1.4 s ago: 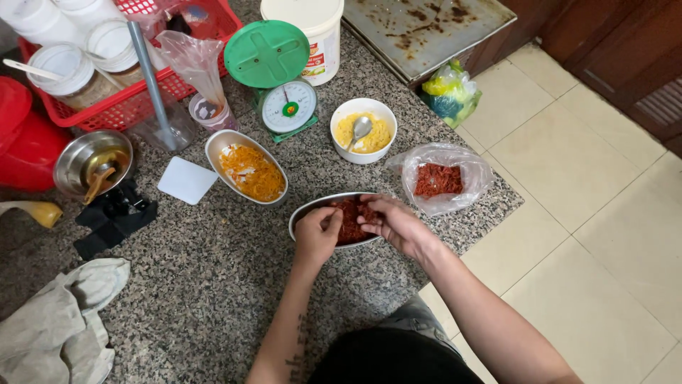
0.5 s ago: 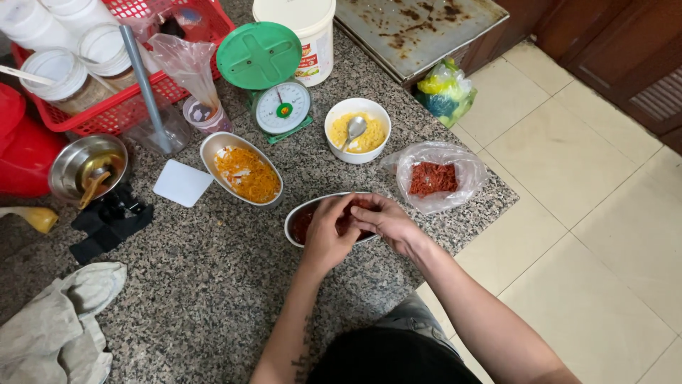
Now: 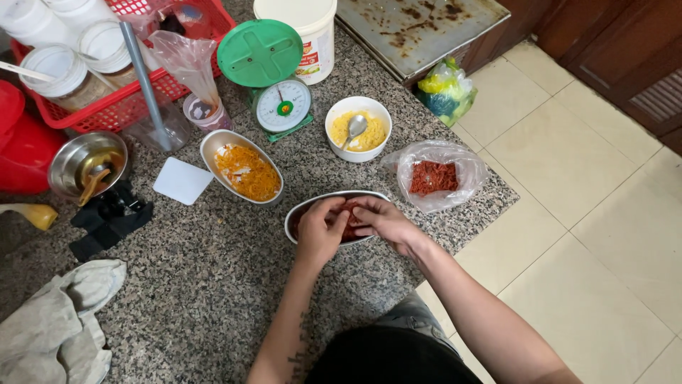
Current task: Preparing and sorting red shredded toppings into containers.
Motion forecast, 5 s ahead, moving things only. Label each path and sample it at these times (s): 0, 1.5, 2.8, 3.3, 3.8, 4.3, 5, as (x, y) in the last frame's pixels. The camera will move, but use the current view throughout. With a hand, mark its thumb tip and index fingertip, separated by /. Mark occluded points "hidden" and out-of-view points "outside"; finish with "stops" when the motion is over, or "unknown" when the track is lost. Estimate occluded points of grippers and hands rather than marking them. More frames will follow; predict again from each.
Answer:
left hand: (346, 213)/(343, 203) (344, 216)/(341, 205) (333, 224)/(331, 219) (348, 214)/(344, 203) (336, 210)/(338, 210) (335, 221)/(333, 217) (341, 212)/(342, 213)

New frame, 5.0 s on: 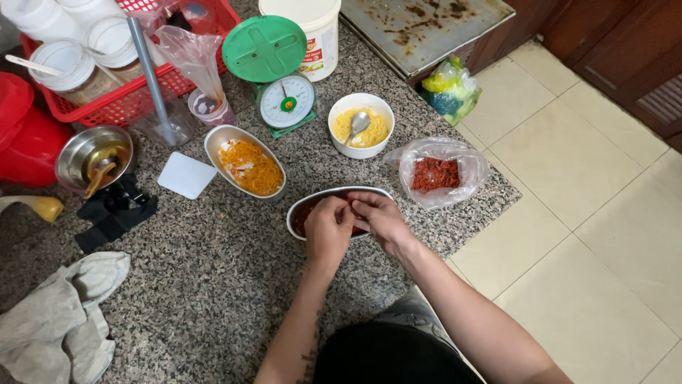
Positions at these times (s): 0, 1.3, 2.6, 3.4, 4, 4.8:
left hand: (346, 208)/(347, 209) (332, 205)/(333, 210) (356, 211)/(353, 195) (335, 211)/(337, 210) (344, 212)/(341, 208) (344, 211)/(344, 206)
right hand: (351, 203)/(350, 195) (350, 208)/(349, 216) (359, 200)/(350, 189) (354, 203)/(356, 198) (359, 206)/(349, 198) (350, 207)/(350, 206)

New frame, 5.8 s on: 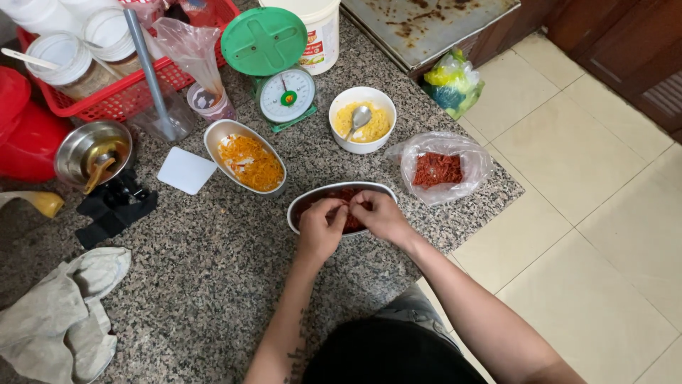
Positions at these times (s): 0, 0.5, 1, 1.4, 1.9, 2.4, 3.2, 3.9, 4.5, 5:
left hand: (344, 208)/(344, 206) (340, 211)/(341, 211) (331, 208)/(333, 208) (329, 212)/(328, 213) (350, 213)/(349, 202) (337, 203)/(340, 200) (345, 205)/(342, 201) (322, 201)/(324, 198) (345, 207)/(346, 204) (343, 210)/(343, 207)
right hand: (349, 210)/(348, 208) (347, 208)/(346, 214) (355, 208)/(354, 215) (350, 211)/(359, 207) (363, 203)/(350, 190) (359, 205)/(348, 196) (350, 205)/(349, 203) (357, 200)/(356, 203) (352, 203)/(353, 200) (350, 211)/(348, 206)

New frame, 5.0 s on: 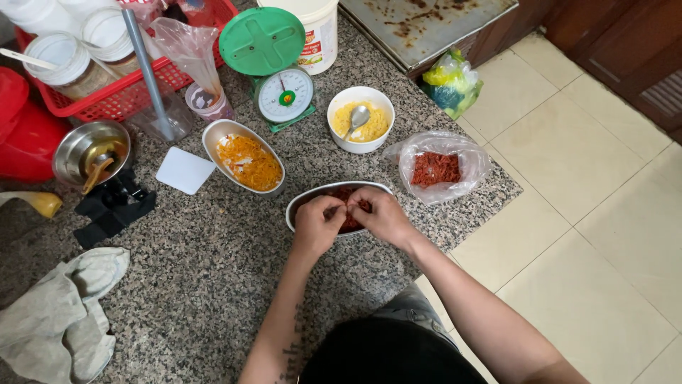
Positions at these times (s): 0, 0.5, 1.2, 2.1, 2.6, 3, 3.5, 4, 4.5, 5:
left hand: (343, 210)/(343, 207) (340, 209)/(339, 207) (326, 216)/(326, 210) (348, 212)/(342, 206) (328, 208)/(335, 195) (332, 206)/(340, 200) (340, 207)/(341, 201) (349, 213)/(345, 191) (333, 205)/(334, 204) (329, 203)/(333, 204)
right hand: (349, 211)/(348, 206) (353, 205)/(349, 202) (355, 211)/(363, 205) (353, 206)/(349, 194) (364, 201)/(353, 194) (346, 208)/(345, 206) (346, 209)/(344, 209) (357, 206)/(353, 187) (366, 201)/(350, 198) (349, 208)/(347, 208)

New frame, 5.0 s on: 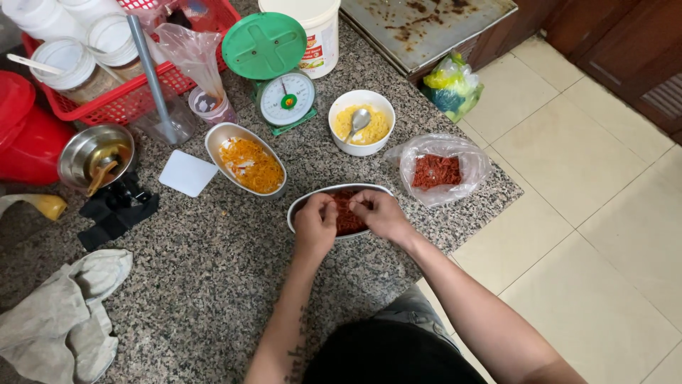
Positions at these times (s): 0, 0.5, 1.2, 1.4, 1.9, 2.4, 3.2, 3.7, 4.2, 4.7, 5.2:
left hand: (330, 203)/(333, 204) (321, 205)/(326, 211) (324, 210)/(326, 201) (341, 209)/(341, 204) (330, 211)/(332, 206) (351, 212)/(345, 199) (332, 208)/(335, 202) (347, 206)/(346, 195) (348, 211)/(346, 208) (348, 208)/(347, 208) (331, 206)/(335, 208)
right hand: (349, 208)/(347, 207) (360, 197)/(357, 199) (355, 204)/(352, 201) (348, 206)/(347, 202) (358, 209)/(356, 202) (356, 208)/(347, 188) (354, 195)/(357, 189) (353, 205)/(351, 193) (353, 203)/(353, 198) (354, 199)/(356, 195) (372, 192)/(373, 186)

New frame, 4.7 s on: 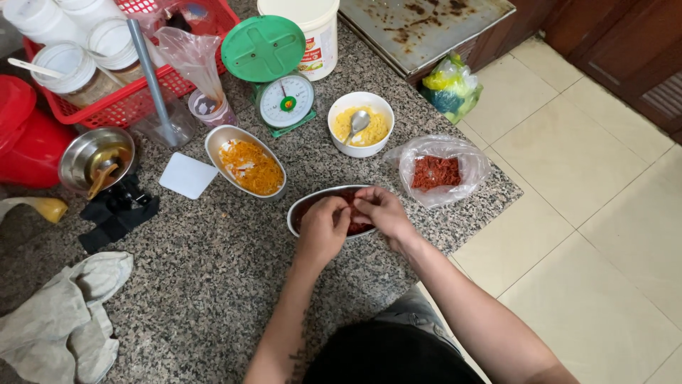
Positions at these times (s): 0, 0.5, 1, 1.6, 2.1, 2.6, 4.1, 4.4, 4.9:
left hand: (347, 210)/(347, 210) (331, 208)/(335, 209) (336, 209)/(340, 210) (339, 213)/(342, 213) (339, 205)/(340, 212) (341, 214)/(343, 211) (330, 211)/(330, 214) (321, 211)/(321, 214) (318, 213)/(324, 212)
right hand: (354, 201)/(355, 197) (372, 194)/(372, 188) (351, 203)/(347, 206) (352, 207)/(351, 200) (356, 206)/(355, 203) (355, 200)/(349, 196) (348, 217)/(346, 217) (355, 212)/(350, 213) (357, 211)/(359, 203)

